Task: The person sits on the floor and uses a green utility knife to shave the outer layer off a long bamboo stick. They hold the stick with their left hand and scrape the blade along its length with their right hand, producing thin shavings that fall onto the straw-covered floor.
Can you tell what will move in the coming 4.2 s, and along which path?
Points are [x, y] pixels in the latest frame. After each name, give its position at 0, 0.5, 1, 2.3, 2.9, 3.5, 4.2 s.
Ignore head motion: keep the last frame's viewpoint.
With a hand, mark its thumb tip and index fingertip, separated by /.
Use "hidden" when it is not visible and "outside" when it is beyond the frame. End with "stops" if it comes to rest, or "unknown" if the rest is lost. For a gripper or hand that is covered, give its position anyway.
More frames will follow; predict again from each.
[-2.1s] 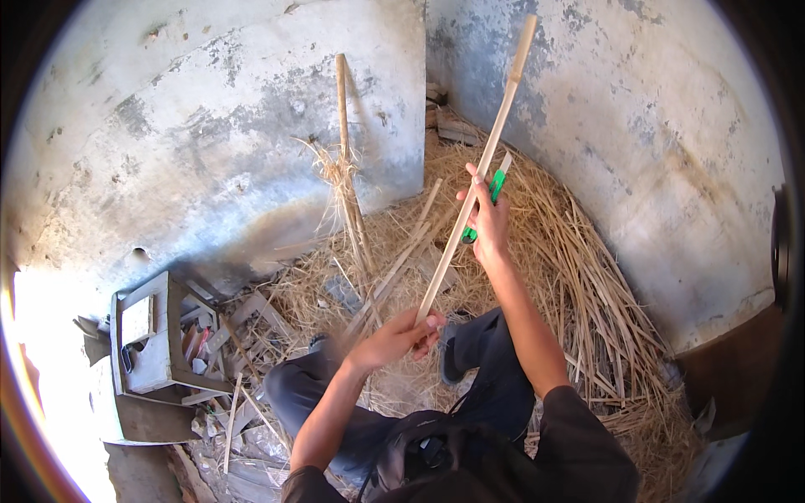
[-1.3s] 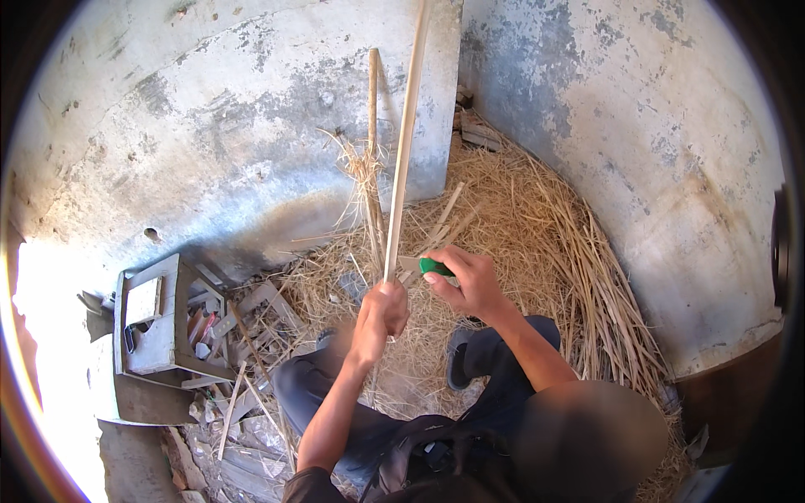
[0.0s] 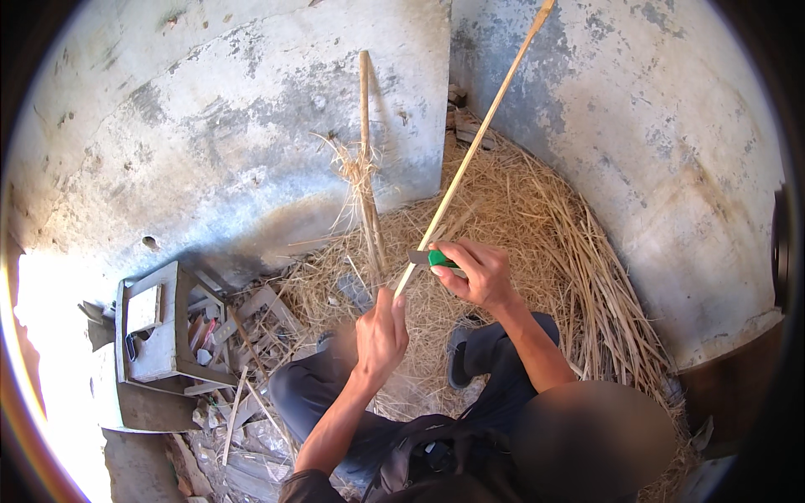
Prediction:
long split bamboo strip: [459, 175] [460, 178] [459, 181] [491, 199] [465, 183] [448, 171] [411, 166]
green utility knife: [438, 259] [439, 257] [438, 256] [516, 209] [478, 224] [450, 250] [411, 277]
left hand: [399, 297]/[394, 306] [393, 304]/[388, 314] [392, 306]/[385, 317] [400, 309]/[396, 315] [421, 311]/[409, 300] [410, 295]/[401, 297] [391, 293]/[395, 286]
right hand: [431, 267]/[437, 248] [432, 265]/[437, 247] [432, 267]/[440, 247] [506, 198]/[492, 190] [447, 235]/[444, 218] [422, 263]/[419, 235] [409, 285]/[412, 268]

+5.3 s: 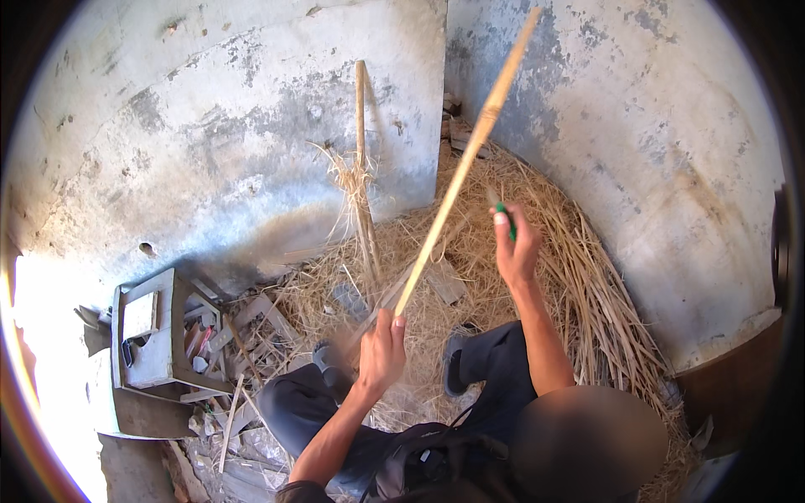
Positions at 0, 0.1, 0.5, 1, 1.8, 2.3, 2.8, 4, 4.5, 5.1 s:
long split bamboo strip: [455, 185] [432, 182] [435, 183] [461, 203] [435, 220] [432, 223] [418, 186] [409, 219] [401, 238] [388, 246]
green utility knife: [503, 215] [474, 238] [429, 270] [494, 215] [460, 251] [457, 265] [432, 279] [428, 270] [422, 271] [415, 276]
left hand: [398, 317]/[392, 323] [394, 312]/[388, 318] [392, 308]/[387, 315] [396, 319]/[391, 325] [392, 321]/[405, 317] [410, 304]/[424, 319] [398, 300]/[412, 319] [386, 344]/[385, 351] [377, 368]/[378, 379] [369, 378]/[369, 385]
right hand: [494, 214]/[492, 210] [466, 240]/[465, 232] [421, 280]/[429, 264] [484, 217]/[485, 212] [427, 265]/[427, 262] [428, 276]/[422, 273] [431, 286]/[426, 275] [416, 284]/[423, 266] [413, 283]/[420, 265] [406, 284]/[409, 268]

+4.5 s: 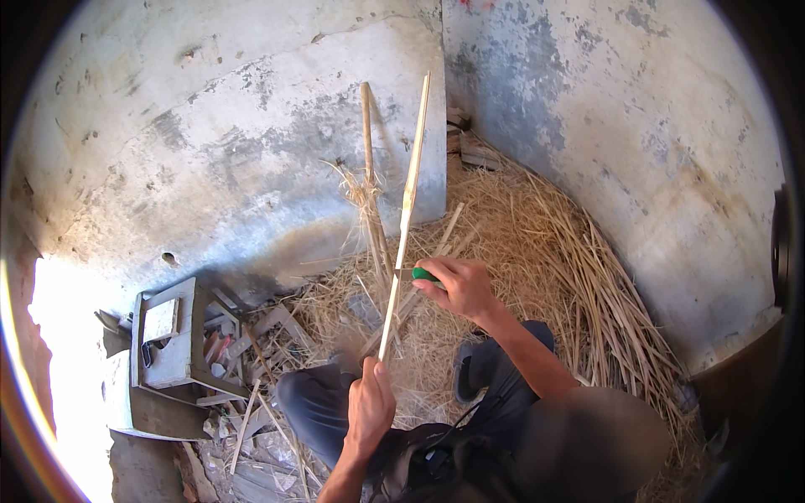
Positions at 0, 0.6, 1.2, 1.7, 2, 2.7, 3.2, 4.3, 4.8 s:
long split bamboo strip: [402, 244] [392, 252] [404, 265] [388, 280] [391, 272] [410, 259] [384, 259] [398, 317] [391, 334]
green utility knife: [423, 274] [416, 278] [430, 257] [413, 270] [422, 267] [449, 270] [456, 265] [434, 287] [440, 301]
left hand: [380, 363]/[381, 375] [373, 373]/[374, 381] [378, 373]/[387, 395] [371, 394]/[378, 411] [367, 388]/[371, 403] [367, 386]/[363, 397] [353, 378]/[351, 389] [350, 391]/[347, 400] [328, 402]/[327, 409]
right hand: [414, 285]/[421, 269] [408, 286]/[411, 271] [417, 271]/[418, 256] [407, 279]/[407, 257] [416, 271]/[408, 265] [446, 257]/[421, 275] [439, 277]/[437, 271] [432, 298]/[432, 298] [434, 319]/[440, 324]

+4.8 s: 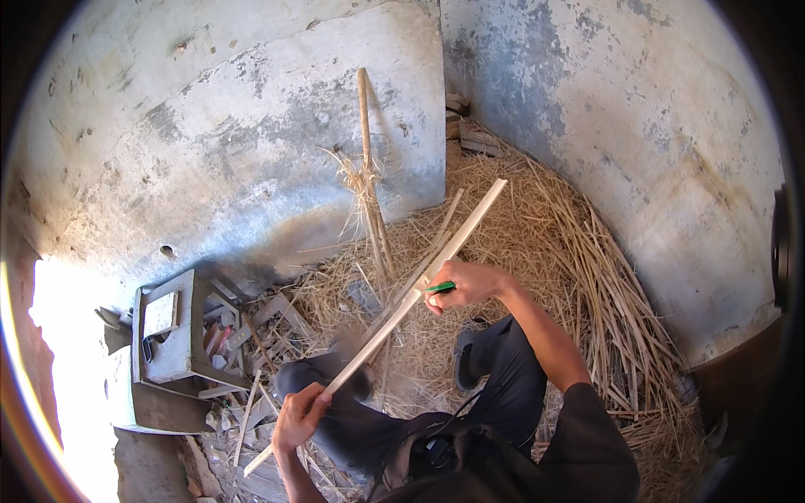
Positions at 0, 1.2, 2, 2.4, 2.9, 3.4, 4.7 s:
long split bamboo strip: [391, 322] [387, 285] [390, 311] [382, 305] [392, 325] [396, 331] [375, 311]
green utility knife: [440, 288] [422, 291] [415, 305] [406, 302] [424, 313] [474, 266] [421, 275]
left hand: [328, 393]/[328, 400] [394, 349]/[381, 330] [381, 353]/[381, 346] [375, 351]/[371, 339] [380, 369]/[378, 357] [372, 380]/[378, 371] [368, 362]/[370, 375]
right hand: [434, 307]/[440, 312] [401, 304]/[407, 315] [416, 315]/[414, 314] [406, 310]/[408, 298] [422, 326]/[415, 324] [473, 289]/[469, 301] [419, 279]/[420, 265]

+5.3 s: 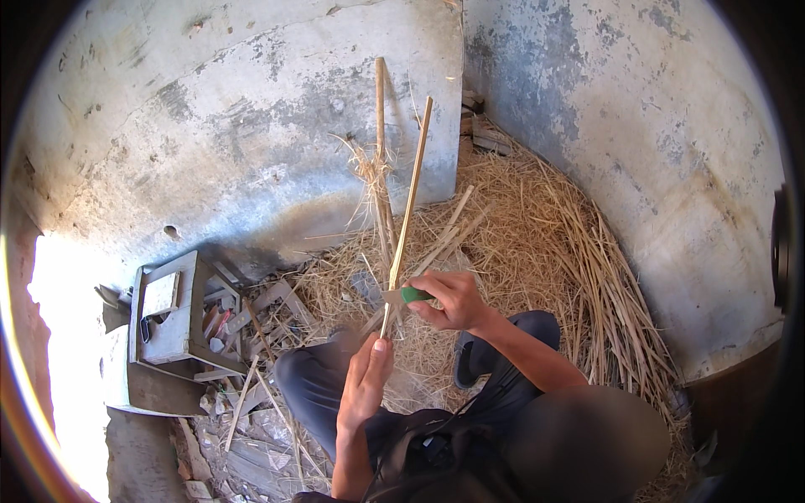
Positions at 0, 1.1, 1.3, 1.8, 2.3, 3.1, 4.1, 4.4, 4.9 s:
long split bamboo strip: [391, 289] [407, 269] [416, 283] [400, 317] [372, 330] [281, 320] [422, 256] [397, 219] [402, 217]
green utility knife: [413, 294] [496, 219] [536, 207] [489, 206] [474, 232] [538, 196] [485, 226] [414, 308] [410, 313]
left hand: [379, 337]/[391, 357] [387, 348]/[385, 336] [378, 370]/[370, 357] [356, 391]/[351, 380] [317, 404]/[313, 394] [272, 396]/[267, 388] [358, 369]/[367, 385] [367, 346]/[386, 356] [372, 340]/[392, 357]
right hand: [407, 304]/[410, 286] [474, 212]/[472, 197] [509, 195]/[515, 177] [482, 213]/[485, 199] [475, 236]/[472, 230] [532, 194]/[526, 188] [480, 213]/[463, 206] [410, 314]/[411, 295] [401, 326]/[405, 301]

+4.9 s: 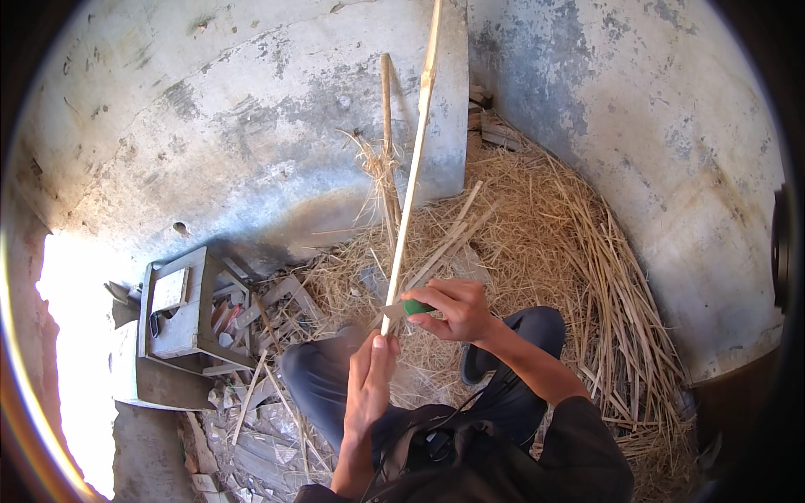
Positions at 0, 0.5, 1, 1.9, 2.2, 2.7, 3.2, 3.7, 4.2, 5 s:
long split bamboo strip: [406, 211] [407, 210] [430, 233] [428, 265] [437, 249] [414, 204] [418, 205] [417, 206] [427, 221] [450, 283]
green utility knife: [414, 307] [419, 293] [456, 240] [470, 223] [480, 230] [421, 308] [419, 301] [423, 296] [440, 268] [525, 191]
left hand: [376, 334]/[396, 351] [378, 336]/[389, 363] [381, 370]/[386, 391] [371, 403]/[375, 424] [368, 384]/[365, 402] [384, 341]/[382, 360] [389, 342]/[388, 361] [388, 344]/[391, 365] [391, 359]/[395, 380] [373, 422]/[375, 444]
right hand: [405, 320]/[410, 295] [413, 304]/[415, 281] [447, 244]/[451, 229] [461, 221]/[460, 216] [481, 214]/[455, 223] [412, 320]/[419, 299] [411, 311]/[420, 293] [414, 306]/[422, 287] [429, 280]/[438, 262] [520, 189]/[516, 191]

